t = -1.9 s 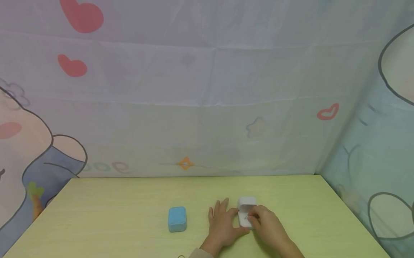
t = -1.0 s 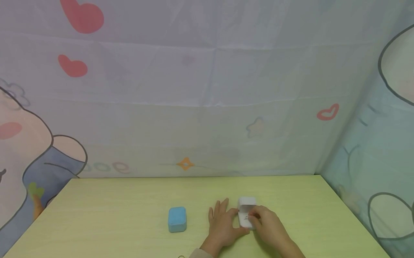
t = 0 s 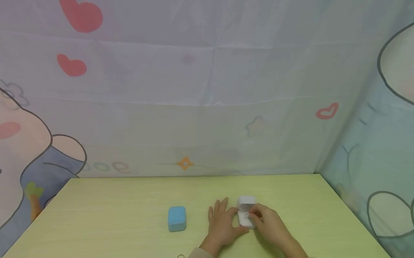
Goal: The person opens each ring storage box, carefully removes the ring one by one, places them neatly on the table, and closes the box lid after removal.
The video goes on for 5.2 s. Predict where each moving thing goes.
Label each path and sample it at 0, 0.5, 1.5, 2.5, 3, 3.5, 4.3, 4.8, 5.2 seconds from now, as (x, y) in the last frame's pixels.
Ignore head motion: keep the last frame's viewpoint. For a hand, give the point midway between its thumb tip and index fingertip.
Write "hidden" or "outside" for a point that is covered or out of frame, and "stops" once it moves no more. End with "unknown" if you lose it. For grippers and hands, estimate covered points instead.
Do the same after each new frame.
thin metal ring: (248, 215) (248, 216) (248, 219) (249, 220) (249, 222) (250, 225) (249, 229) (250, 231) (249, 233)
right hand: (245, 210) (245, 211) (245, 213) (245, 215) (246, 215) (246, 218) (247, 223) stops

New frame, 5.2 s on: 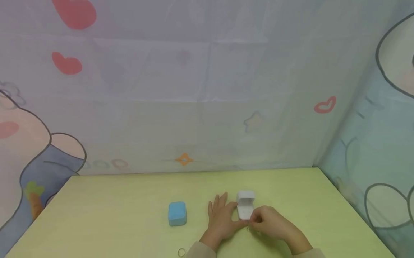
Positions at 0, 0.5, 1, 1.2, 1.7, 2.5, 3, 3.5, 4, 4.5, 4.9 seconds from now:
thin metal ring: (248, 227) (249, 228) (251, 233) (252, 235) (254, 238) (254, 242) stops
right hand: (246, 219) (247, 221) (248, 224) (248, 226) (249, 228) (251, 232) (251, 233) (252, 235) (253, 233) (253, 232) (249, 226)

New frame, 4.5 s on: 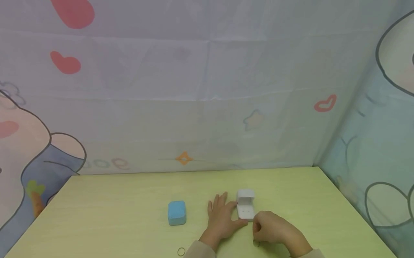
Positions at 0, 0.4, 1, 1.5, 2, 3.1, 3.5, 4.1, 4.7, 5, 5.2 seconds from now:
right hand: (252, 231) (249, 225) (247, 218) (246, 213) (246, 206) (244, 194) (245, 191) (246, 191) (245, 187) stops

